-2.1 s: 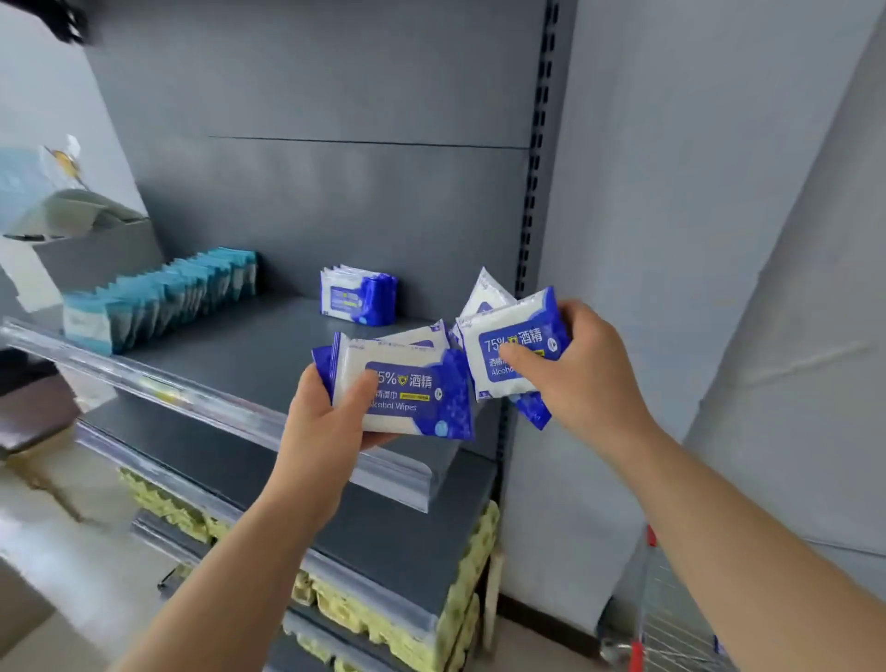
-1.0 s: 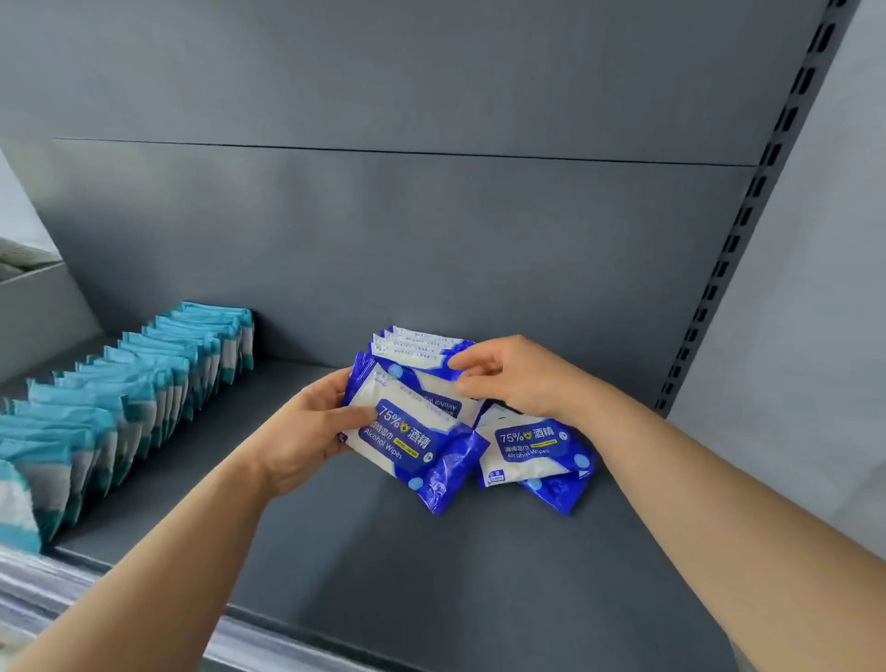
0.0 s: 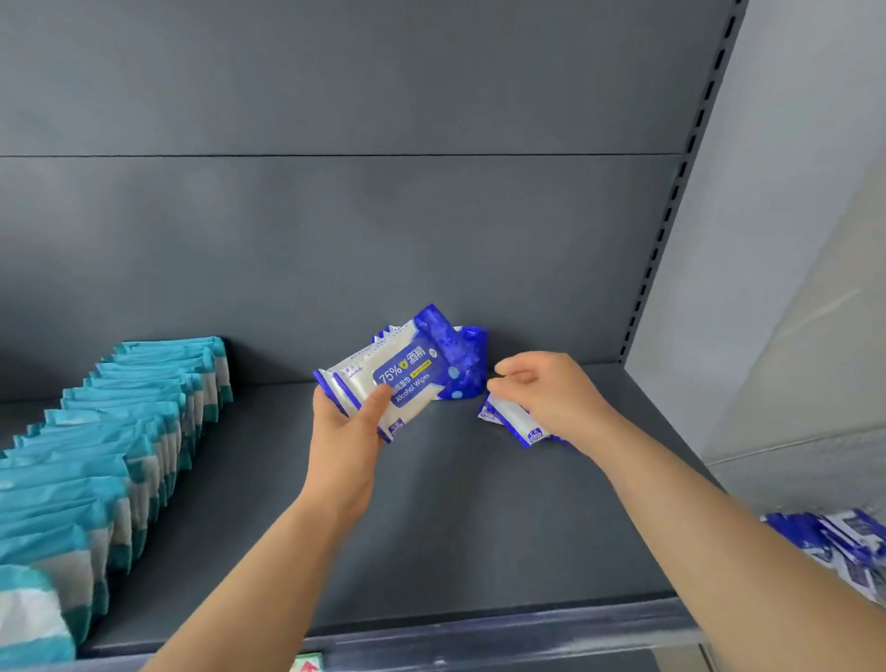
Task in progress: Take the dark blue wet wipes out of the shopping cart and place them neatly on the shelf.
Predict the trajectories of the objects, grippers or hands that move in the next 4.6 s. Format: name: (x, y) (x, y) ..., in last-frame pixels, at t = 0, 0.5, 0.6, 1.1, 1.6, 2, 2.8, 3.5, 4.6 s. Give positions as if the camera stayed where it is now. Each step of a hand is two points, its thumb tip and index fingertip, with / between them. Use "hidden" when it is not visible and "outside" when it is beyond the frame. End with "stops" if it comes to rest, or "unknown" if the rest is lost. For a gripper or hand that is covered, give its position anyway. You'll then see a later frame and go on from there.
bunch of dark blue wet wipe packs: (395, 371) (411, 392) (412, 392) (408, 373) (408, 366) hidden hidden hidden hidden
dark blue wet wipe pack: (521, 418) (530, 390) (497, 390) (432, 400) (424, 396) hidden hidden hidden hidden
dark blue wet wipe pack: (563, 431) (563, 431) (563, 431) (549, 413) (516, 381) (436, 406) (436, 397) (426, 400) (466, 447)
left hand: (386, 388)/(371, 364) (383, 385)/(377, 375) (385, 384)/(381, 377) (410, 395)/(377, 375) (401, 388)/(391, 371) (428, 408)/(401, 360) (426, 409)/(396, 373) (415, 438)/(388, 368) (693, 450)/(670, 426)
right hand: (491, 383)/(496, 379) (539, 382)/(537, 379) (510, 383)/(513, 371) (535, 407)/(543, 364) (521, 392)/(508, 362) (441, 406)/(480, 333) (455, 414)/(467, 358) (463, 421)/(494, 361) (740, 448)/(741, 395)

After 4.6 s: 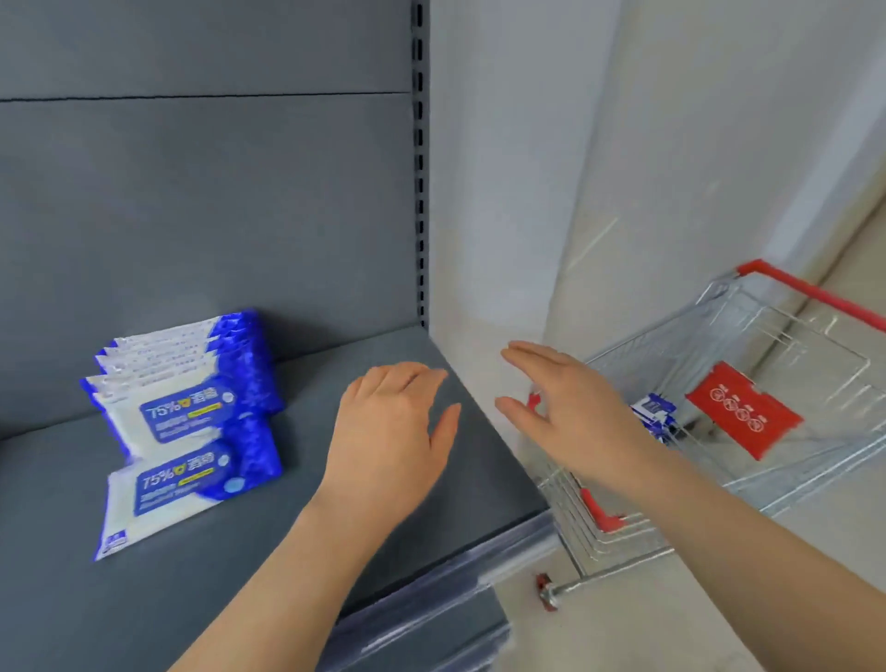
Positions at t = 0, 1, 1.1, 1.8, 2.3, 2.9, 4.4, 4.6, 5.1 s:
bunch of dark blue wet wipe packs: hidden (632, 401) (632, 401) (600, 436) (604, 438) (588, 436) (659, 363) (672, 330) (442, 452)
dark blue wet wipe pack: hidden hidden hidden (618, 423) (617, 422) (605, 435) (685, 348) (691, 310) (510, 356)
dark blue wet wipe pack: hidden hidden hidden hidden hidden (608, 422) (680, 319) (685, 271) (502, 284)
left hand: (450, 410)/(437, 387) (653, 390)/(643, 387) (633, 395)/(629, 393) (597, 447)/(587, 432) (601, 444)/(590, 424) (587, 440)/(578, 437) (656, 376)/(644, 365) (663, 348)/(645, 328) (424, 500)/(386, 475)
right hand: (495, 395)/(498, 341) (710, 389)/(704, 385) (691, 394)/(686, 388) (627, 427)/(621, 422) (625, 430)/(615, 424) (612, 432)/(610, 415) (686, 341)/(699, 325) (692, 298)/(708, 276) (512, 333)/(539, 291)

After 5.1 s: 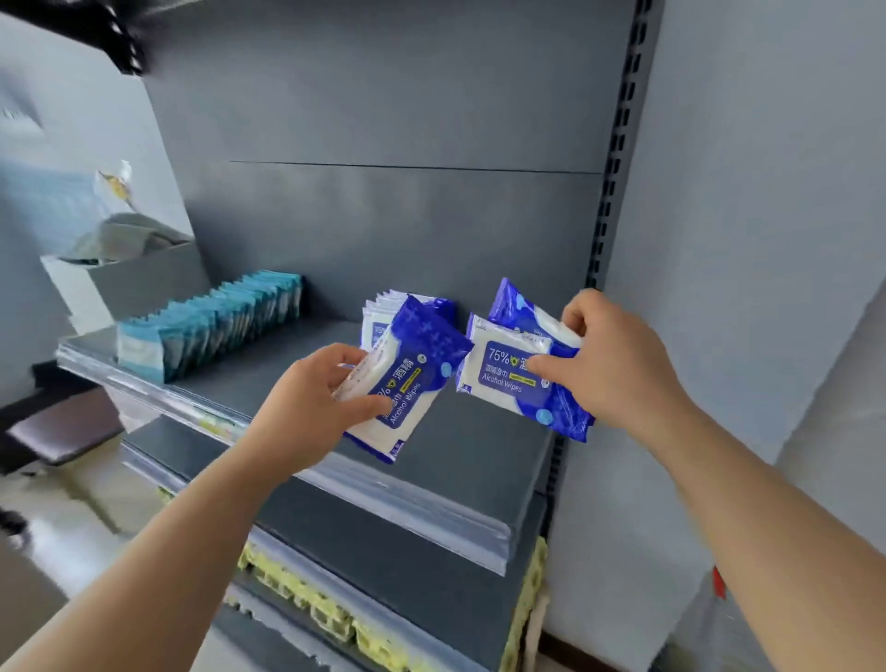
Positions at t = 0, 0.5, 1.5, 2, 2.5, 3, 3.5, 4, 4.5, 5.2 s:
bunch of dark blue wet wipe packs: (404, 377) (348, 364) (363, 355) (355, 335) (372, 327) hidden hidden hidden hidden hidden
dark blue wet wipe pack: (521, 376) (454, 338) (438, 350) (389, 365) (387, 360) (360, 341) hidden hidden hidden hidden
dark blue wet wipe pack: (533, 316) (443, 284) (421, 298) (377, 319) (420, 315) (369, 349) (345, 337) (342, 350) (320, 381) hidden
left hand: (392, 405)/(379, 373) (323, 377)/(338, 334) (351, 366)/(351, 339) (369, 349)/(365, 317) (367, 355)/(362, 317) (366, 363)/(360, 312) (346, 361)/(359, 314) (351, 347)/(361, 335) (416, 367)/(434, 364) outside
right hand: (529, 358)/(569, 338) (457, 326)/(489, 312) (440, 339)/(477, 342) (394, 357)/(424, 353) (460, 325)/(484, 303) (391, 364)/(420, 367) (385, 357)/(410, 341) (381, 357)/(407, 343) (464, 388)/(493, 368) outside

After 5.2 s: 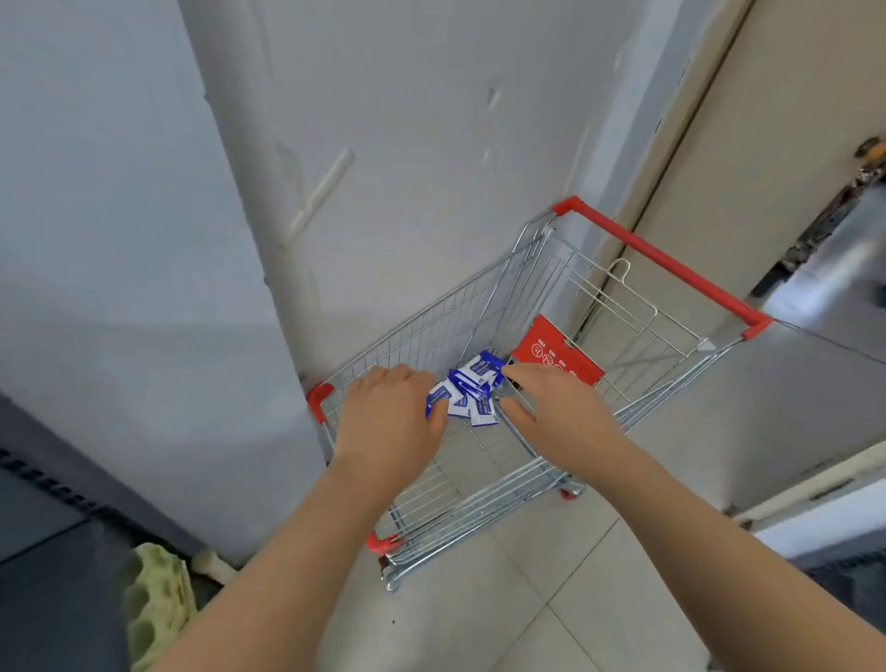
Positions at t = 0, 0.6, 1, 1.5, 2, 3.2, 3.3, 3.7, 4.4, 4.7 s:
dark blue wet wipe pack: hidden hidden hidden hidden (485, 388) (449, 394) (449, 388) (436, 361) outside hidden
dark blue wet wipe pack: (440, 399) (440, 399) (445, 396) (447, 405) (459, 377) hidden hidden hidden hidden hidden
dark blue wet wipe pack: (480, 369) (480, 369) (483, 366) (486, 375) (513, 393) (489, 379) (487, 373) (480, 333) outside outside
left hand: (444, 391)/(433, 382) (447, 364)/(442, 364) (444, 398)/(438, 396) (443, 398)/(439, 397) (480, 385)/(471, 384) (443, 388)/(441, 388) (442, 382)/(440, 380) (426, 356)/(422, 351) unknown
right hand: (502, 395)/(502, 379) (506, 352)/(507, 352) (487, 373)/(492, 366) (497, 383)/(497, 369) (522, 395)/(516, 386) (484, 381)/(488, 378) (487, 375)/(487, 372) (480, 340)/(480, 337) outside outside

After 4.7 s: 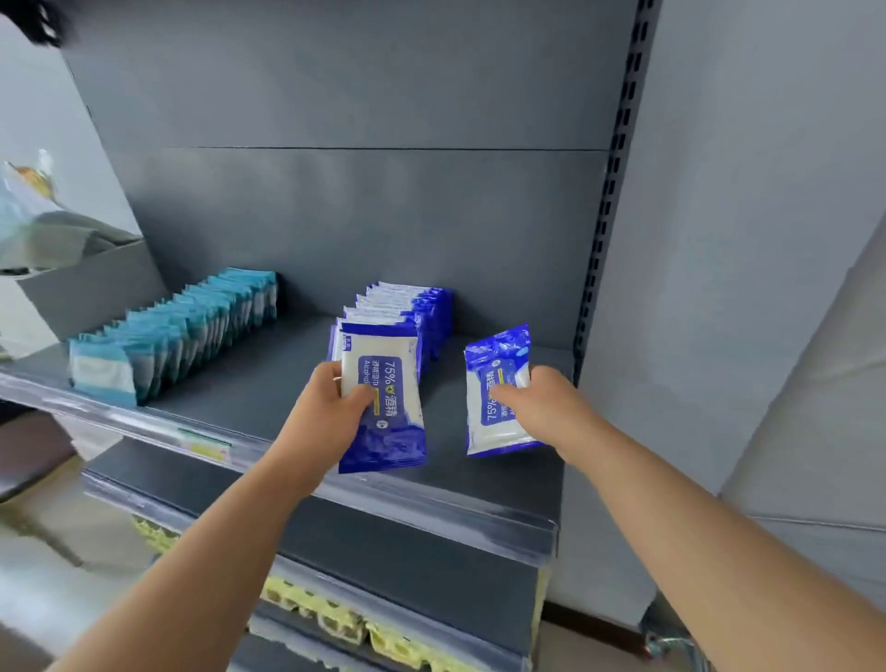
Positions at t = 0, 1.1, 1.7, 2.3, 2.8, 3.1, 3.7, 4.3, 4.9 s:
dark blue wet wipe pack: (381, 398) (406, 323) (390, 332) (362, 383) (361, 401) (361, 370) (351, 364) (349, 347) hidden
dark blue wet wipe pack: hidden (349, 317) (331, 349) (325, 343) (364, 351) (380, 338) hidden hidden hidden
dark blue wet wipe pack: (500, 392) (456, 408) (456, 408) (456, 408) (454, 386) (470, 388) (379, 369) (359, 369) hidden
dark blue wet wipe pack: hidden (404, 393) (404, 393) (404, 393) (404, 393) (404, 393) (429, 394) (451, 394) (323, 379)
left hand: (365, 382)/(364, 375) (329, 297)/(349, 301) (320, 334)/(337, 326) (329, 370)/(334, 359) (338, 392)/(331, 371) (339, 370)/(326, 346) (337, 370)/(335, 326) (351, 375)/(335, 328) (346, 380)/(333, 321)
right hand: (496, 390)/(506, 405) (405, 319)/(416, 321) (396, 332)/(401, 326) (360, 381)/(390, 349) (455, 398)/(497, 381) (485, 383)/(500, 390) (402, 385)/(430, 359) (472, 402)/(488, 405) (355, 387)/(390, 336)

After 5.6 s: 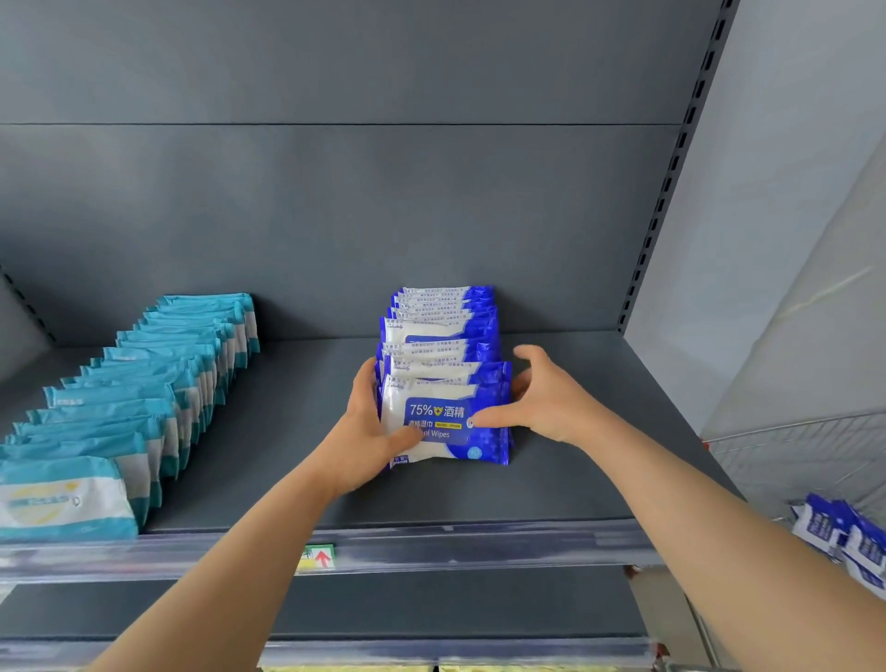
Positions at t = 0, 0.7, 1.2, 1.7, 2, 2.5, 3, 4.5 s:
dark blue wet wipe pack: (447, 421) (446, 425) (451, 421) (449, 439) (428, 456) hidden hidden hidden
dark blue wet wipe pack: (867, 547) (867, 547) (867, 547) (867, 547) (867, 547) (867, 547) (867, 547) (878, 570)
left hand: (420, 432)/(396, 363) (429, 445)/(395, 310) (439, 440)/(423, 371) (434, 424)/(380, 357) (570, 398)/(554, 369) outside outside (822, 524)/(806, 513)
right hand: (471, 424)/(503, 356) (470, 427)/(467, 309) (481, 433)/(472, 362) (494, 417)/(510, 368) (624, 421)/(622, 382) outside outside (881, 580)/outside

